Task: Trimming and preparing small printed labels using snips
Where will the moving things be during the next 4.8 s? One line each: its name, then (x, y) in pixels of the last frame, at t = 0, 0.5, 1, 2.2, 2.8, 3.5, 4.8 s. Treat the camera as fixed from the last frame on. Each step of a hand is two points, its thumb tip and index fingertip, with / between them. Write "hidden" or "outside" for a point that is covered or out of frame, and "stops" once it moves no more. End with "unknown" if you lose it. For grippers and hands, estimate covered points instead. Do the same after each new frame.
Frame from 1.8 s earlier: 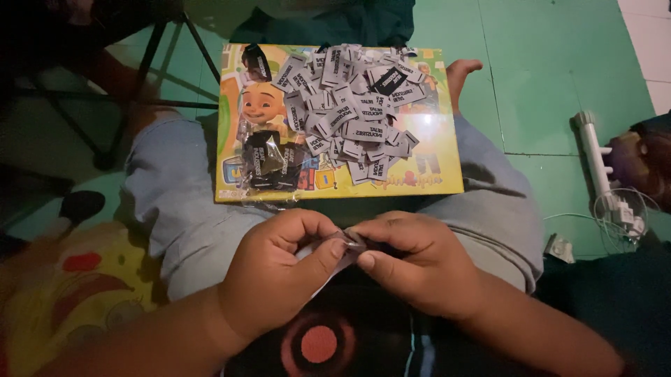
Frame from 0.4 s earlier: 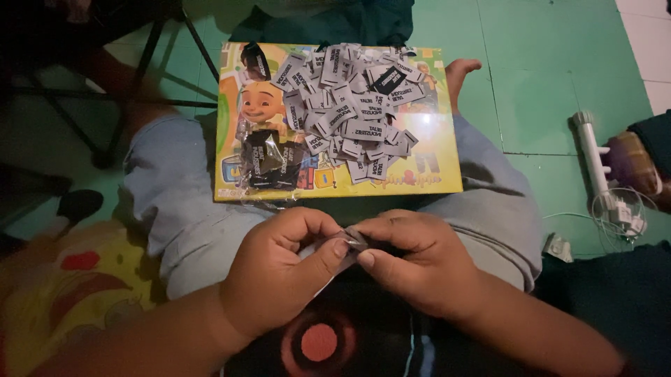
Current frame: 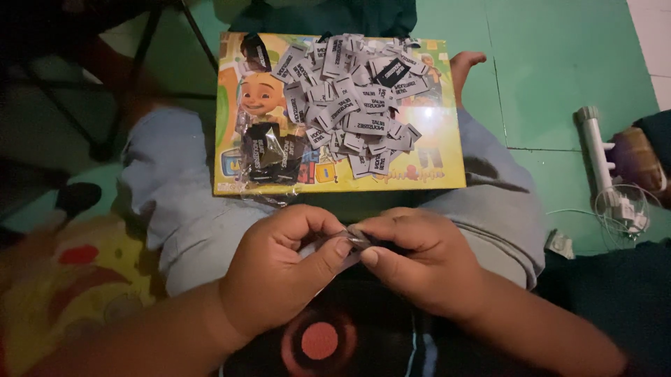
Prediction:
left hand: (347, 243)/(344, 242) (346, 243)/(343, 240) (346, 248)/(345, 243) (345, 246)/(344, 243) (344, 241)/(345, 241) (349, 250)/(352, 243) (334, 230)/(337, 237)
right hand: (365, 255)/(351, 236) (365, 258)/(351, 235) (367, 259)/(353, 236) (370, 254)/(356, 235) (367, 257)/(353, 236) (364, 257)/(352, 238) (354, 257)/(361, 258)

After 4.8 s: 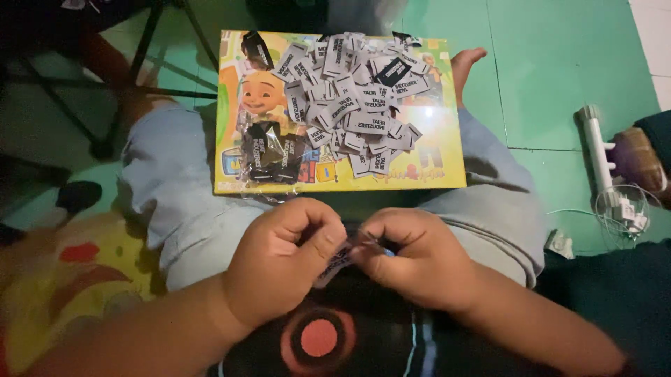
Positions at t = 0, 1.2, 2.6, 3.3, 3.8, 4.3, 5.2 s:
white printed label: (338, 262) (348, 243) (341, 259) (342, 260) (343, 258) (356, 213) (346, 146)
black thread snips: (367, 240) (382, 223) (357, 227) (357, 228) (360, 230) (421, 191) (393, 124)
left hand: (335, 227)/(338, 234) (341, 231)/(346, 230) (345, 233)/(347, 232) (346, 233)/(346, 234) (347, 233)/(347, 232) (332, 223)/(330, 213) (278, 209)/(267, 190)
right hand: (355, 254)/(362, 255) (364, 237)/(364, 239) (364, 242)/(351, 244) (364, 239)/(359, 249) (363, 245)/(365, 235) (397, 198)/(400, 202) (370, 139)/(371, 136)

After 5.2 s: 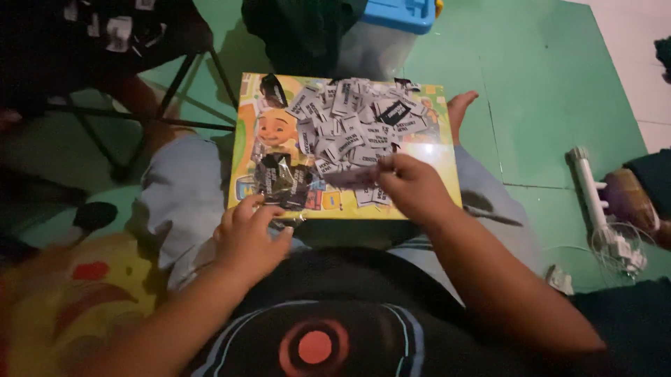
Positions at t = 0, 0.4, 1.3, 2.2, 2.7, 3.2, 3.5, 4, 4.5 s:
black thread snips: (396, 157) (421, 156) (440, 221) stops
left hand: (289, 232)/(279, 214) (275, 230)/(271, 214) (283, 216)/(291, 205) (286, 216)/(285, 209) (282, 214)/(280, 213) (284, 218)/(285, 215) (284, 215)/(284, 215) (287, 218)/(278, 220) (288, 221)/(278, 217)
right hand: (376, 170)/(376, 167) (404, 160)/(405, 165) (438, 226)/(434, 235) (435, 223)/(433, 234) stops

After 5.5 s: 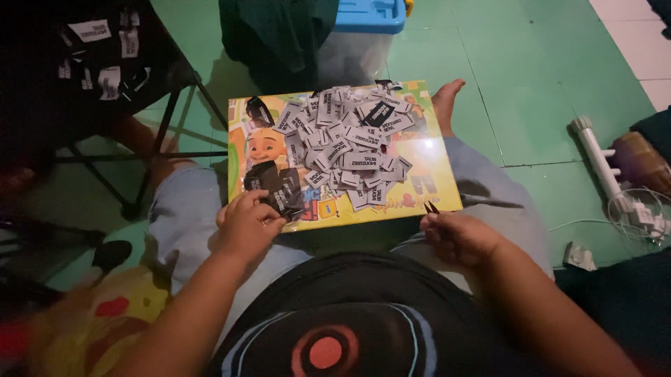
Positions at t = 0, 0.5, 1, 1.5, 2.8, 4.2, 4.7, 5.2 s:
black thread snips: (432, 212) (432, 212) (431, 202) (388, 241) (397, 226) (410, 221) (391, 222) (396, 222)
white printed label: hidden (266, 200) (322, 262) (330, 270) (331, 251) (344, 263) (350, 278) (354, 264)
left hand: (282, 223)/(275, 218) (247, 195)/(243, 199) (287, 249)/(275, 257) (300, 260)/(285, 267) (297, 240)/(301, 241) (304, 249)/(305, 256) (313, 265)/(313, 273) (330, 272)/(317, 242)
right hand: (427, 219)/(429, 228) (425, 220)/(428, 228) (424, 223)/(406, 217) (360, 273)/(368, 264) (369, 247)/(379, 251) (378, 240)/(385, 245) (372, 249)/(355, 222) (363, 244)/(372, 249)

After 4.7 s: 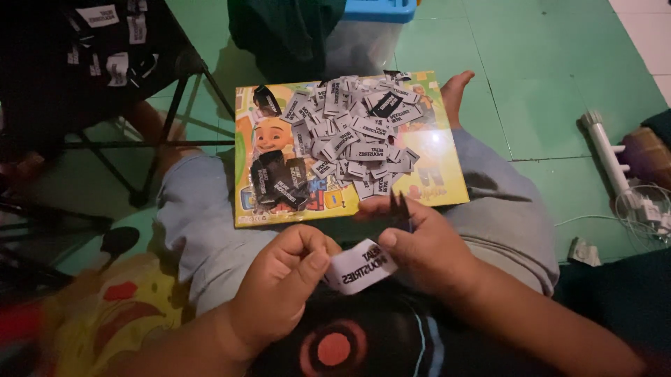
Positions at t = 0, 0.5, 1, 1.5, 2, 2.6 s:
black thread snips: (401, 213) (406, 212) (409, 206) (402, 209) (389, 215) (373, 245)
white printed label: (360, 267) (363, 253) (365, 241) (355, 238) (340, 239) (295, 237)
left hand: (323, 253)/(323, 261) (339, 260)/(326, 231) (311, 253)/(321, 225) (347, 259)/(349, 243) (336, 239)/(349, 213) (310, 231)/(324, 229)
right hand: (382, 238)/(364, 212) (373, 233)/(381, 239) (376, 222)/(384, 231) (371, 221)/(378, 231) (356, 228)/(364, 233) (353, 259)/(355, 265)

